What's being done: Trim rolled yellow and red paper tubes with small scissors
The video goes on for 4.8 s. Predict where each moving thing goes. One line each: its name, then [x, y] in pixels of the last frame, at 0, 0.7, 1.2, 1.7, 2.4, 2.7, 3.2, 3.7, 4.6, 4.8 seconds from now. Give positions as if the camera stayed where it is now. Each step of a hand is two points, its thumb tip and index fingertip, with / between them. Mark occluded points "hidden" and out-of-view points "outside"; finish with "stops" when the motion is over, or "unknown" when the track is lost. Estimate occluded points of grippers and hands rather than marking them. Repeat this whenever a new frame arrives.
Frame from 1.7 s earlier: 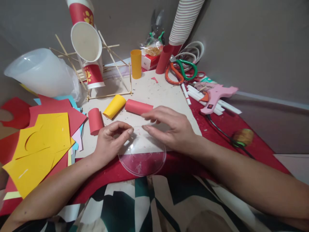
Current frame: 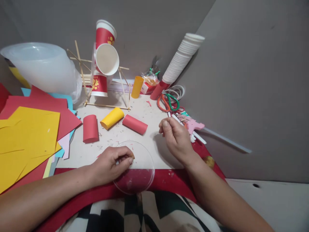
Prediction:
red paper tube: [157, 92] [157, 92] [150, 97] [156, 97] [149, 151] [153, 140] [158, 133] [146, 140] [139, 134] [139, 136]
yellow paper tube: [137, 87] [137, 87] [137, 88] [147, 84] [132, 139] [128, 135] [123, 136] [137, 170] [141, 183] [141, 183]
left hand: [131, 159]/[133, 164] [132, 159]/[124, 166] [132, 160]/[124, 166] [132, 158]/[127, 164] [135, 152]/[133, 135] [130, 144]/[132, 134] [126, 149]/[124, 127] [140, 165]/[148, 129] [157, 146]/[153, 130] [156, 147]/[153, 130]
right hand: [163, 122]/[160, 131] [160, 88]/[161, 80] [150, 87]/[144, 74] [154, 86]/[153, 86] [139, 138]/[139, 136] [147, 128]/[145, 124] [162, 123]/[160, 119] [154, 134]/[150, 131] [168, 144]/[169, 132] [158, 148]/[161, 130]

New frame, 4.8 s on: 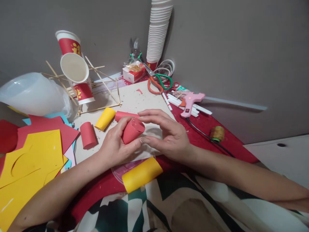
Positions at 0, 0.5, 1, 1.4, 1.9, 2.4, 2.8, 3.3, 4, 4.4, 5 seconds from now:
red paper tube: [133, 131] [131, 132] [133, 135] [133, 116] [135, 116] [117, 123] [120, 123] [122, 126] [111, 119] [107, 118] [116, 120]
small red-handled scissors: hidden hidden hidden hidden hidden hidden hidden hidden [156, 64] [133, 98] [143, 121]
left hand: [144, 139]/[139, 122] [142, 135]/[141, 124] [142, 141]/[143, 127] [126, 122]/[115, 98] [139, 130]/[130, 110] [132, 124]/[127, 120] [134, 127]/[129, 130] [136, 129]/[132, 131] [126, 124]/[128, 121] [122, 121]/[122, 123] [129, 125]/[132, 118]
right hand: [140, 140]/[137, 122] [142, 133]/[134, 128] [137, 140]/[131, 113] [146, 118]/[149, 95] [151, 112]/[149, 98] [147, 113]/[141, 106] [183, 69]/[181, 68] unknown

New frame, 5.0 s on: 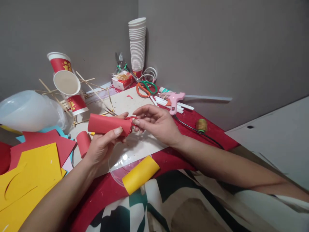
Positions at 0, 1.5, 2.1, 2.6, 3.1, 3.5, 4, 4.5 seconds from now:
red paper tube: [110, 125] [115, 126] [100, 132] [97, 131] [97, 129] [98, 128] [99, 128] [103, 126]
small red-handled scissors: [134, 122] [140, 114] [141, 122] [131, 132] [130, 132] [129, 131] [128, 130] [136, 126]
left hand: [122, 127]/[124, 121] [130, 134]/[122, 118] [121, 132]/[108, 115] [118, 128]/[106, 119] [117, 125]/[107, 121] [118, 125]/[113, 122] [118, 124]/[114, 124] [122, 130]/[107, 113]
right hand: [132, 122]/[134, 117] [134, 127]/[138, 131] [132, 138]/[145, 138] [131, 144]/[144, 141] [130, 140]/[140, 140] [130, 138]/[139, 138] [131, 136]/[139, 138] [133, 136]/[145, 137]

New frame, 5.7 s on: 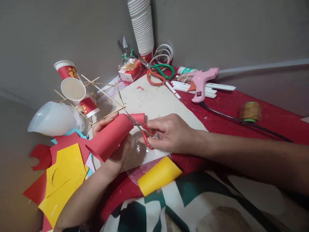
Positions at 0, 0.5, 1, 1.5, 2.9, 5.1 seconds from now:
red paper tube: [110, 137] [109, 136] [112, 133] [124, 132] [112, 147] [105, 134]
small red-handled scissors: [141, 128] [141, 127] [148, 118] [152, 109] [143, 131] [142, 129]
left hand: [133, 136]/[113, 120] [132, 136]/[113, 120] [134, 135]/[120, 118] [143, 139]/[127, 115] [133, 141]/[118, 126] [127, 135]/[114, 115]
right hand: [141, 137]/[154, 138] [143, 136]/[156, 138] [139, 128]/[161, 133] [139, 124]/[158, 132] [145, 142]/[163, 138] [146, 140]/[163, 141]

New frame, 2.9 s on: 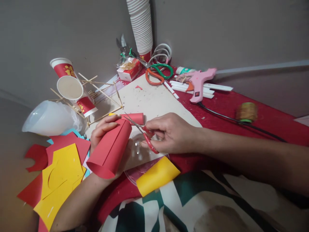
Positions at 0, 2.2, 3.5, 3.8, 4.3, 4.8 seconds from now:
red paper tube: [110, 148] [102, 134] [102, 135] [104, 126] [109, 119] [110, 120]
small red-handled scissors: [142, 131] [141, 130] [144, 127] [145, 120] [145, 113] [153, 105]
left hand: [132, 141]/[116, 126] [125, 135]/[112, 115] [126, 138]/[110, 117] [122, 131]/[112, 114] [104, 116]/[118, 119] [112, 117]/[117, 122]
right hand: [143, 142]/[161, 138] [145, 140]/[161, 141] [142, 141]/[166, 136] [141, 133]/[162, 132] [145, 122]/[149, 115] [152, 110]/[158, 107]

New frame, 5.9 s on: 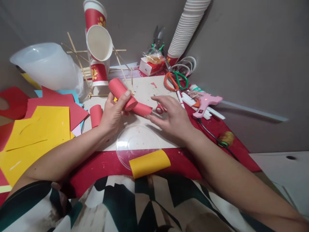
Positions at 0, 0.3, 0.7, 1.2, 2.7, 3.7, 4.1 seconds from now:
red paper tube: [141, 110] [143, 105] [151, 98] stops
red paper tube: [122, 94] [120, 94] [130, 101] [139, 118] [138, 125] stops
yellow paper tube: [150, 163] [150, 163] [150, 163] [150, 163] [150, 163] [150, 163] [162, 162]
left hand: [132, 89]/[125, 94] [128, 90]/[120, 93] [141, 103]/[125, 91] [143, 113]/[136, 112] [132, 116]/[135, 112] [138, 116]/[140, 109] [153, 179]/[155, 161]
right hand: [148, 115]/[149, 100] [146, 113]/[146, 99] [152, 106]/[157, 92] [155, 107]/[155, 103] [141, 142]/[136, 111] [141, 142]/[136, 113] [140, 141]/[135, 114]

